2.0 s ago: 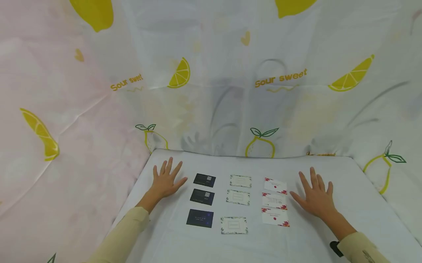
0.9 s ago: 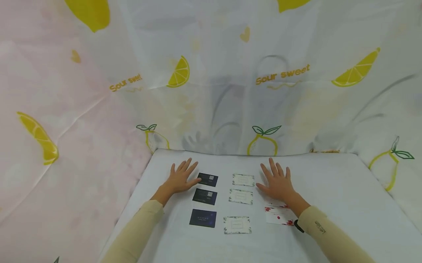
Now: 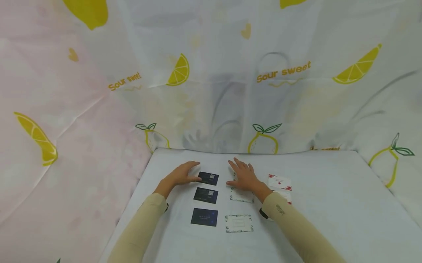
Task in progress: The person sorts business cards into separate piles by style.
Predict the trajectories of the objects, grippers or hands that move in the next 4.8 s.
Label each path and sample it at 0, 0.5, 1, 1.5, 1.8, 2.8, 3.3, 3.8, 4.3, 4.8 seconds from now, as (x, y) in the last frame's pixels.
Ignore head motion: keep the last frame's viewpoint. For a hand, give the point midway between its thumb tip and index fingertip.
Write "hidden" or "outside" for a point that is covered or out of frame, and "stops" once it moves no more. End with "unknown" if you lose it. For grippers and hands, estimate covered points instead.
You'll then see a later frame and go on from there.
right hand: (224, 172) (211, 173) (208, 179) (210, 179) (211, 178) stops

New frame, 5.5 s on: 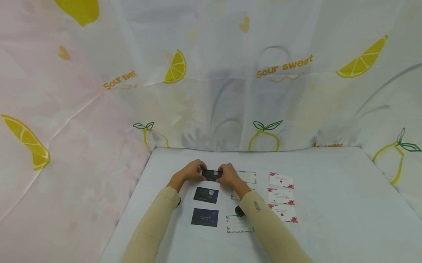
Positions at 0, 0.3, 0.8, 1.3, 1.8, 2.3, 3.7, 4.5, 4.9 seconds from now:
left hand: (202, 175) (202, 176) (202, 176) (203, 177) (202, 173) (202, 175) (199, 185) (198, 190) (199, 193)
right hand: (214, 176) (214, 176) (214, 177) (213, 178) (210, 174) (214, 175) (211, 194) (208, 193) (208, 195)

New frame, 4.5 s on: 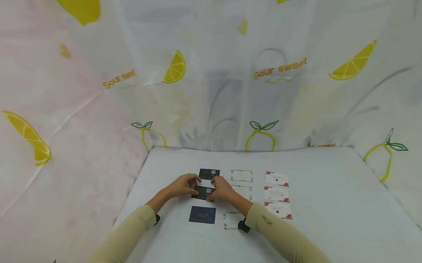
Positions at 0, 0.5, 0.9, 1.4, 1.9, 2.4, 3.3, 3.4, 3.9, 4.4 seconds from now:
black business card with QR code: (203, 193) (204, 192) (203, 192) (203, 192) (203, 191) (208, 185) (208, 176) stops
left hand: (196, 188) (197, 191) (196, 192) (196, 192) (196, 189) (199, 185) (198, 176) stops
right hand: (205, 191) (205, 193) (204, 196) (204, 193) (205, 188) (210, 182) (210, 178) stops

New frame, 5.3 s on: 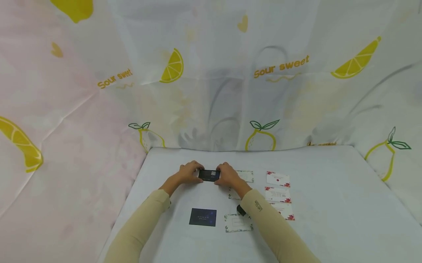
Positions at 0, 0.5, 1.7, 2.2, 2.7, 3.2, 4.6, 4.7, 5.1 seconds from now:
left hand: (199, 176) (199, 177) (199, 173) (194, 186) (192, 190) (193, 194) (197, 214) (196, 215) (197, 211)
right hand: (212, 177) (212, 178) (208, 174) (226, 186) (235, 192) (224, 195) (206, 217) (206, 217) (208, 208)

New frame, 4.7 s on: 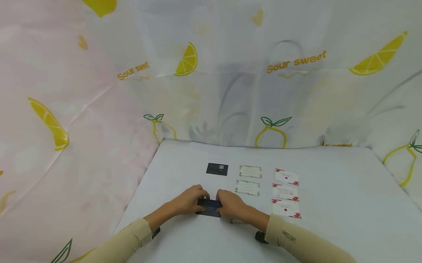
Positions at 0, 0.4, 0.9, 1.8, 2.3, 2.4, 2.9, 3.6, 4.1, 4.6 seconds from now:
dark blue business card: (210, 207) (210, 204) (215, 194) (216, 169) stops
left hand: (203, 206) (204, 202) (205, 193) (207, 170) stops
right hand: (212, 208) (214, 200) (220, 192) (217, 172) (218, 169) (218, 170) (219, 171) (219, 172) (220, 172) (220, 168)

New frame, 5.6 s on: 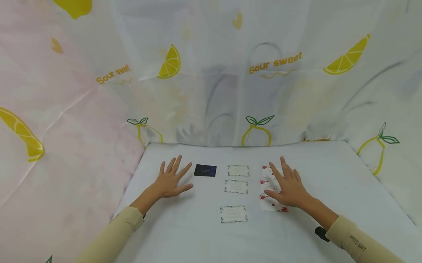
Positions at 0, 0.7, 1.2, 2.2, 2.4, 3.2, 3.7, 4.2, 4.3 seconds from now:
right hand: (265, 178) (287, 179) (278, 172) (242, 167) (240, 171) stops

